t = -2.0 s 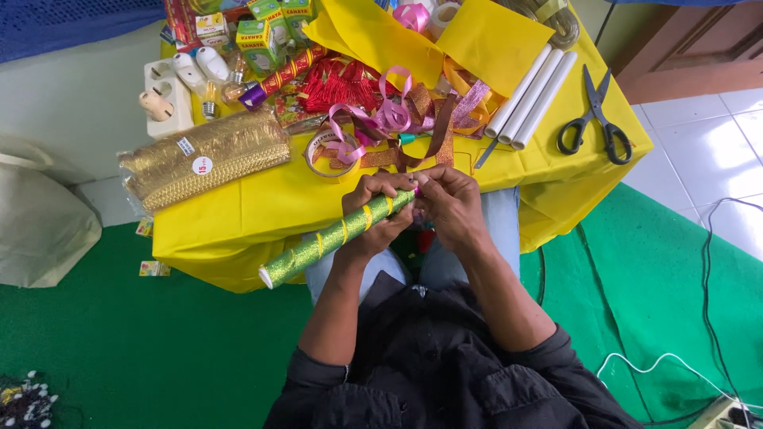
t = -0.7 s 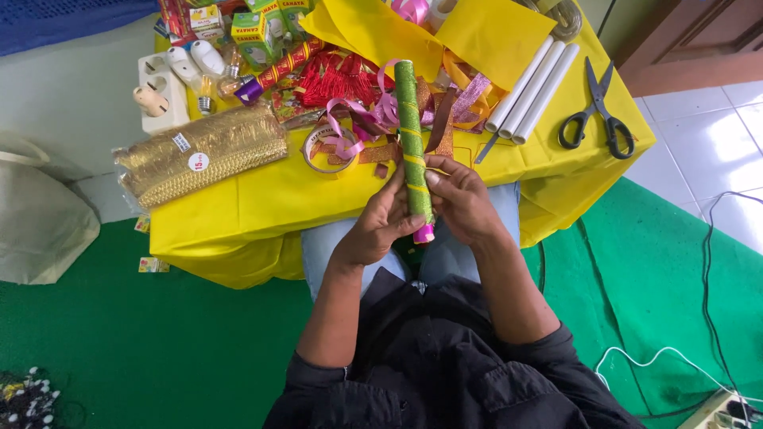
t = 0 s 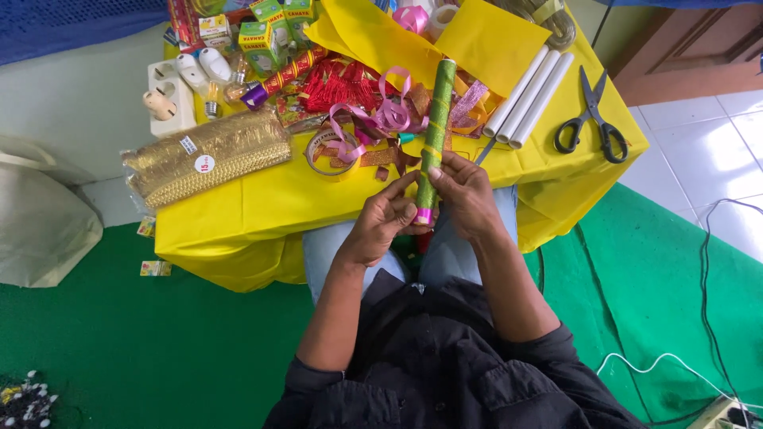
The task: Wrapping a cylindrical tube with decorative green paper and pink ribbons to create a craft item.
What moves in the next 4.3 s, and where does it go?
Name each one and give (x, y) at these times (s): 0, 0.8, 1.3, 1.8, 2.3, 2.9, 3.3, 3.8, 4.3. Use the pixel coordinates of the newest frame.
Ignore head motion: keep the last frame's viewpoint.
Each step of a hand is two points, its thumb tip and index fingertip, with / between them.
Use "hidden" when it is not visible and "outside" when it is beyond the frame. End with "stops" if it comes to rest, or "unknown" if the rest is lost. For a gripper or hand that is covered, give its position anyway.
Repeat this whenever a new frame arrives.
green glitter-wrapped tube: (434, 143) (434, 142) (432, 143) (431, 143) (433, 138) (391, 122) (300, 72) (278, 37) (297, 35)
left hand: (414, 211)/(413, 173) (422, 214)/(414, 178) (424, 214)/(417, 177) (428, 214)/(421, 176) (423, 207)/(420, 173) (396, 191)/(391, 157) (322, 146)/(311, 116) (300, 101)/(283, 68) (315, 112)/(300, 81)
right hand: (432, 171)/(426, 154) (423, 175)/(426, 157) (424, 174)/(425, 158) (422, 175)/(426, 159) (426, 169)/(425, 155) (425, 170)/(427, 154) (472, 138)/(474, 126) (450, 52)/(454, 33) (414, 67)/(416, 25)

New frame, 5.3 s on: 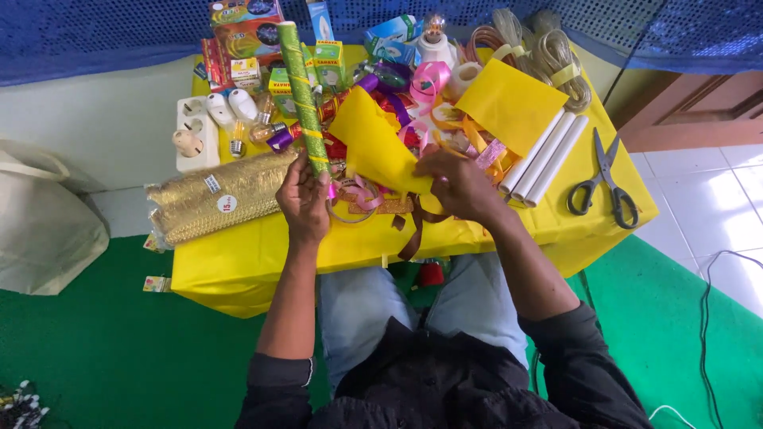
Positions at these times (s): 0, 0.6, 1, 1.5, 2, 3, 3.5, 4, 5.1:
green glitter-wrapped tube: (306, 110) (300, 111) (306, 104) (310, 105) (310, 102) (332, 115) (327, 124) (330, 126) (333, 123)
long curled yellow sheet: (377, 143) (381, 138) (381, 138) (381, 138) (381, 138) (381, 138) (381, 138) (381, 138) (426, 120)
square yellow sheet: (511, 105) (511, 105) (503, 95) (502, 61) (416, 96) (459, 86) (455, 97) (483, 106) (494, 107)
left hand: (327, 176)/(315, 150) (319, 175)/(307, 150) (323, 174)/(312, 150) (327, 177)/(316, 150) (327, 174)/(317, 146) (351, 199)/(349, 160) (351, 199)/(348, 168) stops
right hand: (434, 182)/(416, 172) (436, 162)/(431, 141) (507, 132)/(517, 104) (520, 94)/(526, 75) (446, 149)/(446, 137) (425, 150)/(425, 145) (436, 142)/(456, 110) (462, 141)/(526, 108) (440, 125)/(447, 112)

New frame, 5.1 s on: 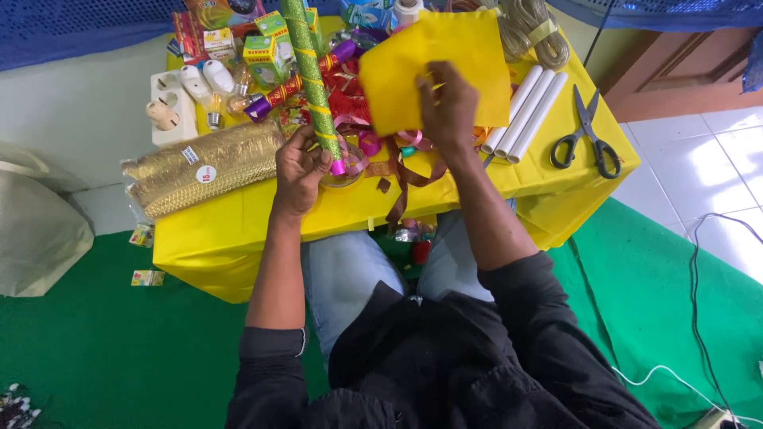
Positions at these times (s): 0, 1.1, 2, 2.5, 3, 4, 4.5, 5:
green glitter-wrapped tube: (314, 81) (314, 87) (255, 115) (266, 118) (266, 114) (266, 111) (286, 116) (290, 145)
long curled yellow sheet: (408, 79) (474, 48) (488, 51) stops
square yellow sheet: (475, 62) (463, 58) (486, 100) stops
magenta satin ribbon: (370, 143) (370, 143) (370, 143) (370, 143) (379, 141) (418, 145) stops
left hand: (334, 157)/(330, 128) (334, 155)/(329, 130) (318, 152)/(293, 122) (321, 148)/(303, 124) (321, 146)/(300, 122) (321, 147)/(297, 121) (301, 144)/(303, 127) (311, 169)/(303, 156)
right hand: (423, 84)/(428, 69) (489, 83)/(494, 73) (394, 165)/(386, 161) (384, 158)/(374, 143) (386, 146)/(387, 144) (419, 160)/(419, 157) (423, 164)/(421, 160) (422, 163)/(422, 152)

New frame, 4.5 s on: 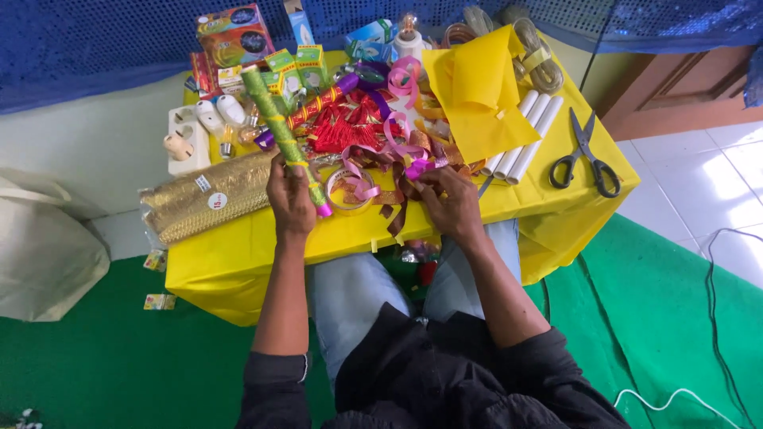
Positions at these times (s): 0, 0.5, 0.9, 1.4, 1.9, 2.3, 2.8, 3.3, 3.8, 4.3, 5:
green glitter-wrapped tube: (287, 141) (291, 167) (278, 181) (287, 184) (287, 168) (314, 182) (374, 230) (388, 232) (390, 233) (393, 231) (383, 229)
magenta satin ribbon: (418, 168) (418, 167) (416, 170) (414, 172) (416, 172) (413, 174) (408, 174) (412, 180) stops
left hand: (302, 166)/(304, 150) (311, 190)/(304, 178) (273, 184)/(283, 155) (257, 175)/(299, 165) (274, 149)/(283, 122) (296, 152)/(301, 137) (358, 189)/(376, 180) (402, 194)/(400, 185) (407, 198)/(404, 200) (414, 198)/(408, 204) (405, 201)/(402, 203)
right hand: (419, 182)/(417, 178) (418, 180)/(418, 170) (413, 183)/(417, 176) (412, 182)/(414, 180) (415, 183)/(415, 181) (417, 183)/(416, 180) (418, 184)/(414, 178) (414, 193)/(412, 190) (421, 193)/(412, 191) (423, 193)/(413, 196) (416, 199)/(408, 184)

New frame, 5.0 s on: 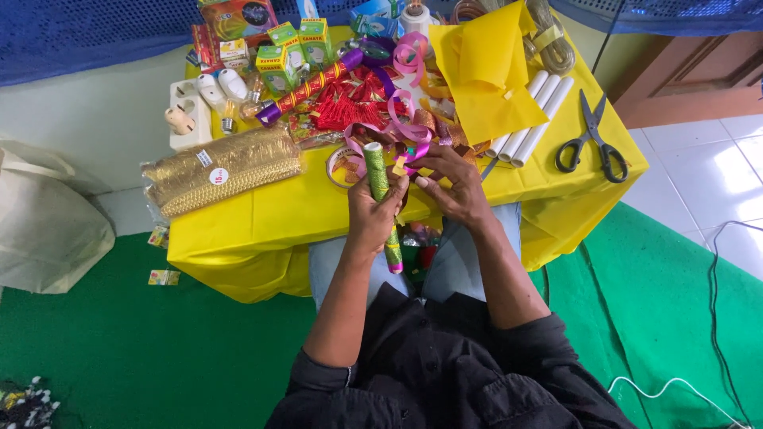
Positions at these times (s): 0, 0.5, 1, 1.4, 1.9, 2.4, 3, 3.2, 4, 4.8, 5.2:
green glitter-wrapped tube: (384, 209) (374, 203) (381, 214) (384, 213) (386, 213) (389, 219) (398, 223) (399, 227) (402, 230) stops
magenta satin ribbon: (415, 157) (411, 165) (422, 167) (413, 167) (411, 169) (416, 169) (420, 190) (424, 194) (428, 200) stops
left hand: (407, 180)/(404, 182) (398, 180)/(400, 185) (405, 193)/(407, 184) (407, 185)/(405, 188) (403, 181)/(400, 185) (406, 185)/(405, 163) (400, 189)/(408, 156) (402, 196)/(410, 165) (414, 197)/(426, 181) (407, 192)/(431, 188) (402, 181)/(424, 209)
right hand: (419, 178)/(411, 162) (421, 157)/(410, 132) (436, 150)/(433, 142) (439, 151)/(442, 127) (421, 179)/(419, 168) (421, 184)/(413, 178) (432, 185)/(425, 182) (436, 180)/(433, 181) (434, 187)/(435, 181) (435, 192)/(434, 186) (428, 198)/(430, 188)

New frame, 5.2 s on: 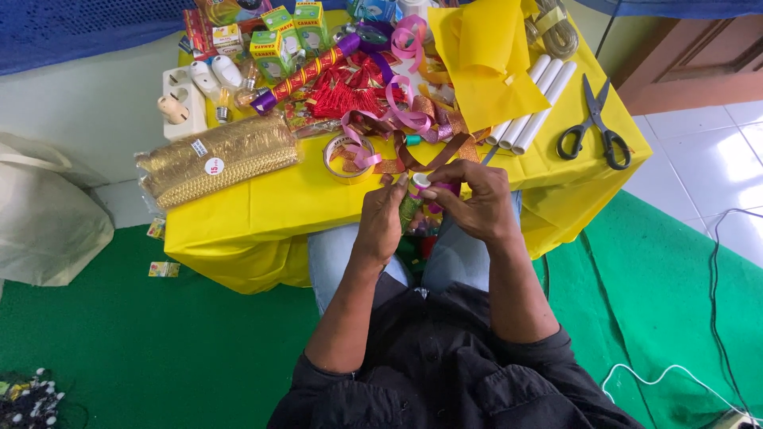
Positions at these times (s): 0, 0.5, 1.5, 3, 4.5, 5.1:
magenta satin ribbon: (432, 193) (432, 190) (423, 178) stops
left hand: (401, 172)/(423, 200) (398, 183)/(423, 188) (406, 192)/(419, 177) (408, 194)/(424, 180) (405, 189)/(422, 188) (408, 194)/(427, 193)
right hand: (427, 189)/(429, 178) (432, 185)/(432, 169) (445, 176)/(442, 176) (443, 180)/(442, 181) stops

